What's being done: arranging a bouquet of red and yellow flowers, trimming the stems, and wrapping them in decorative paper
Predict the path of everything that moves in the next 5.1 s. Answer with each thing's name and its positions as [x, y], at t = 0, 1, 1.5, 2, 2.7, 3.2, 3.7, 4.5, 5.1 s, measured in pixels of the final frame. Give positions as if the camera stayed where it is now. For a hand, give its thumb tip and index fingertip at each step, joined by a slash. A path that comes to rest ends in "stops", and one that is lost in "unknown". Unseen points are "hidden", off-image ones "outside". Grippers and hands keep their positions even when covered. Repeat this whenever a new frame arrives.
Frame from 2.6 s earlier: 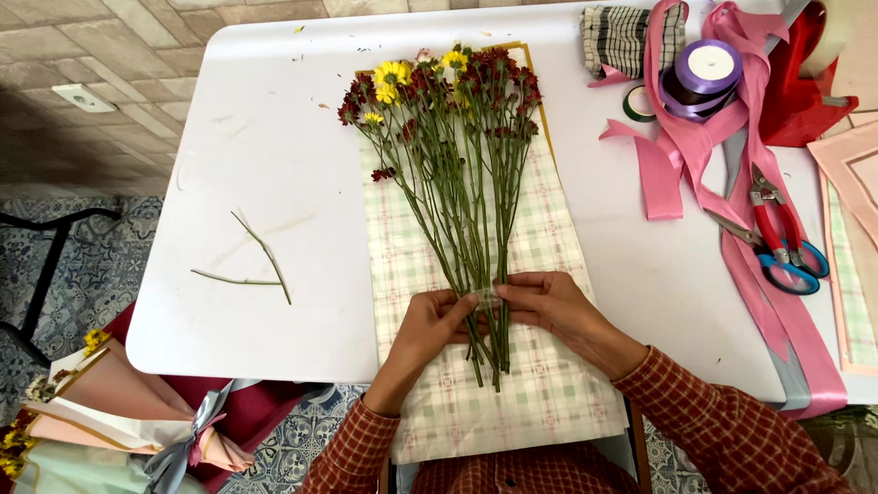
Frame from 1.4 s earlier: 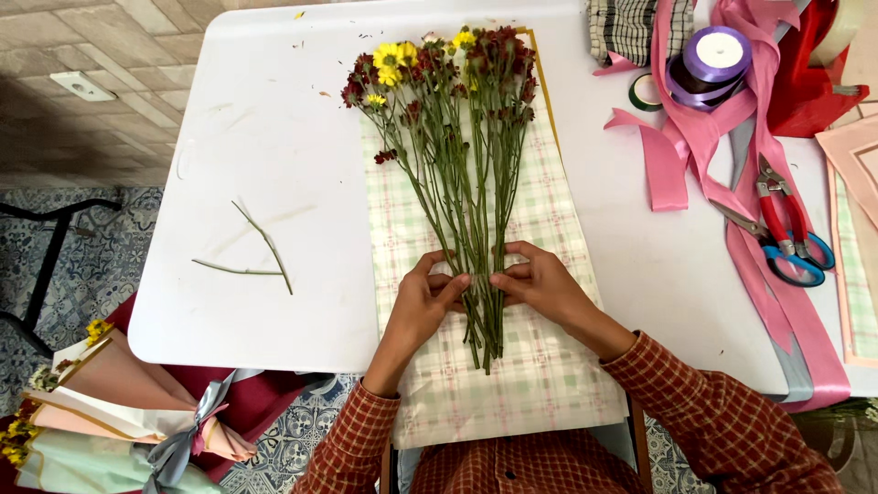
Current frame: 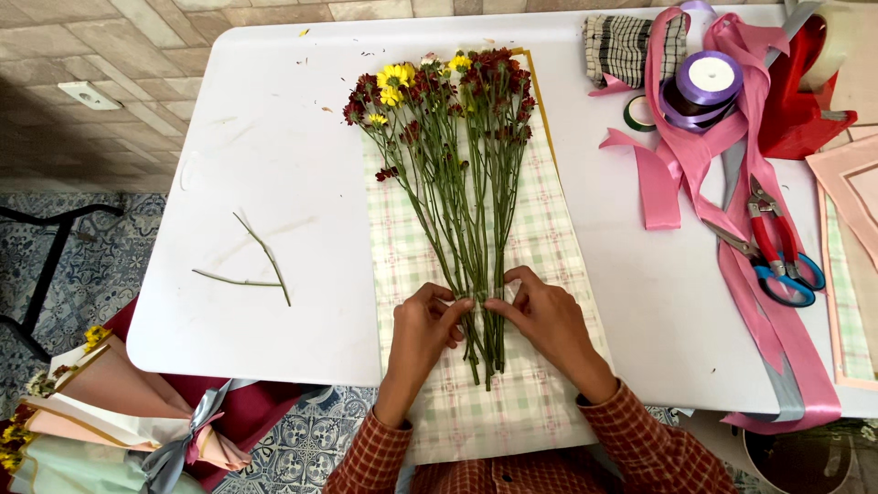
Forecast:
bunch of red and yellow flowers: [458, 178] [457, 164] [457, 164] [457, 164] [454, 159] [446, 155] [434, 145] [439, 132] [439, 132]
green plaid wrapping paper with gold border: [484, 268] [484, 268] [474, 255] [490, 249] [491, 245] [455, 246] [450, 233] [465, 232] [469, 234]
left hand: [475, 309]/[457, 309] [398, 261]/[371, 250] [399, 247]/[372, 232] [396, 249]/[365, 235] [491, 267]/[506, 245] [488, 265]/[501, 240] [455, 246]/[472, 230] [433, 225]/[432, 224] [291, 262]/[295, 257]
right hand: [490, 305]/[510, 291] [535, 236]/[563, 215] [528, 225]/[565, 190] [546, 218]/[573, 191] [545, 210]/[540, 222] [509, 205]/[493, 206] [487, 210]/[465, 229] [457, 265]/[462, 240] [453, 262]/[451, 251]

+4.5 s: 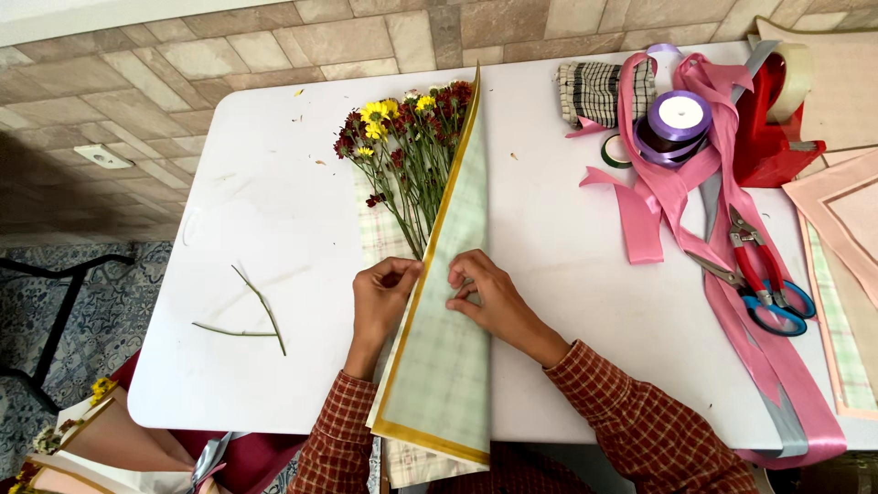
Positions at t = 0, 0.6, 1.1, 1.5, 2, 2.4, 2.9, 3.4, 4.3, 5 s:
left hand: [424, 268]/[423, 267] [288, 309]/[292, 303] [437, 269]/[431, 271] [435, 285]/[429, 269] [427, 245]/[427, 220] [414, 225]/[413, 231] [459, 382]/[479, 398] [439, 277]/[422, 273] [423, 330]/[427, 280] [498, 387]/[465, 344]
right hand: [448, 306]/[451, 282] [444, 303]/[442, 292] [445, 307]/[461, 275] [447, 304]/[449, 273] [445, 302]/[448, 272] [445, 301]/[448, 271] [443, 303]/[447, 271] [452, 287]/[444, 272] [443, 266]/[454, 273] [444, 247]/[470, 255]

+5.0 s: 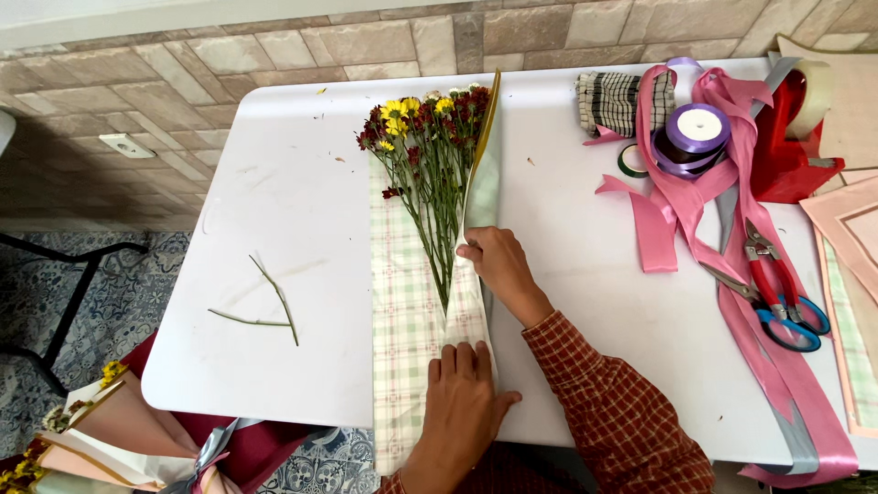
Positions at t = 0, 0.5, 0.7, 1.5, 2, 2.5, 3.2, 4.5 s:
bunch of red and yellow flowers: [435, 185] [435, 185] [435, 185] [435, 185] [435, 185] [445, 178] [443, 176] [448, 171]
green plaid wrapping paper with gold border: [439, 281] [439, 281] [438, 283] [443, 283] [447, 282] [455, 278] [459, 277] [475, 274]
left hand: [508, 390]/[477, 345] [471, 348]/[476, 341] [393, 303]/[381, 290] [404, 300]/[381, 288] [412, 296]/[427, 286] [434, 292]/[439, 298] [435, 263]/[446, 272] [467, 297]/[470, 276]
right hand: [459, 249]/[486, 257] [470, 271]/[455, 254] [446, 268]/[430, 263] [447, 286]/[430, 267] [440, 289]/[446, 279] [456, 277]/[462, 279] [457, 341]/[461, 281] [478, 293]/[466, 273]

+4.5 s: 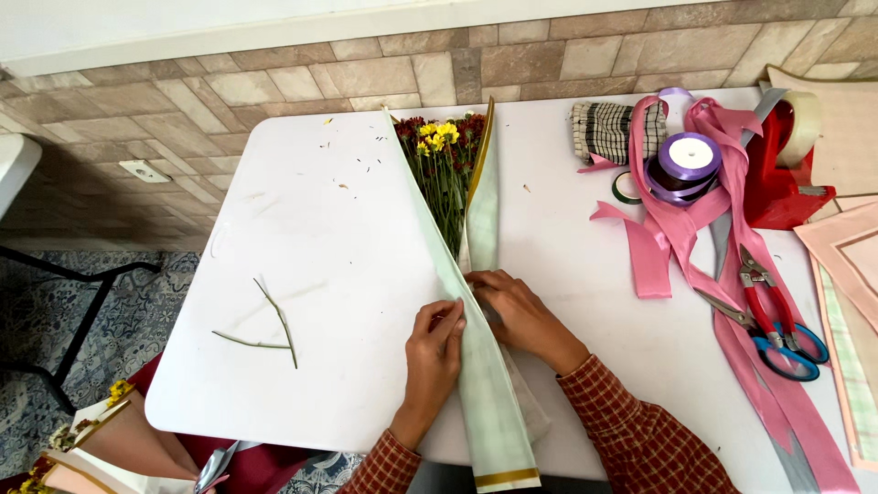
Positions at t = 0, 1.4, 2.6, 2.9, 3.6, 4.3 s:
bunch of red and yellow flowers: [446, 198] [451, 188] [456, 194] [456, 193] [459, 187] [453, 180]
green plaid wrapping paper with gold border: [469, 299] [464, 294] [468, 292] [469, 289] [471, 289] [469, 280]
left hand: [461, 322]/[464, 301] [458, 284]/[448, 276] [459, 296]/[462, 281] [461, 290]/[460, 274] [465, 287]/[452, 284] [463, 281]/[449, 285]
right hand: [472, 317]/[460, 298] [464, 326]/[465, 318] [477, 295]/[477, 291] [475, 314]/[488, 305] [476, 305]/[503, 264] [453, 291]/[453, 279]

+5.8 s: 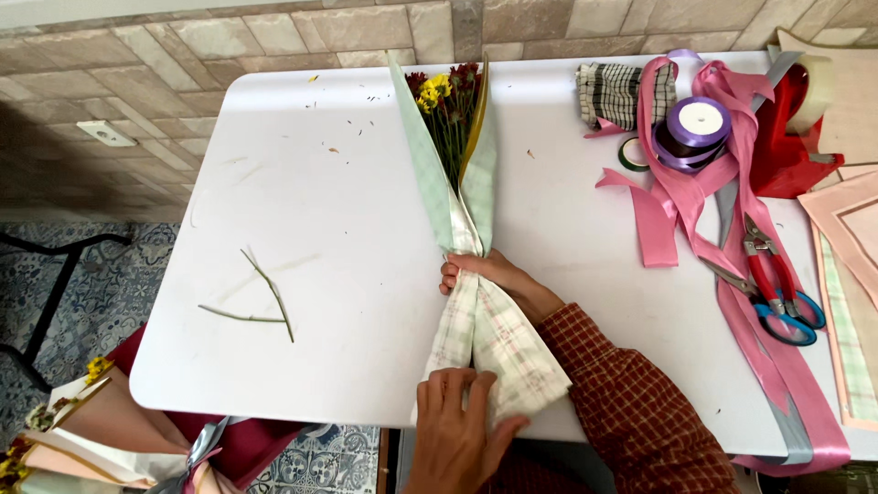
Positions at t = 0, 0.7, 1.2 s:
left hand: [539, 422]/[494, 381] [520, 405]/[518, 406] [470, 400]/[482, 381]

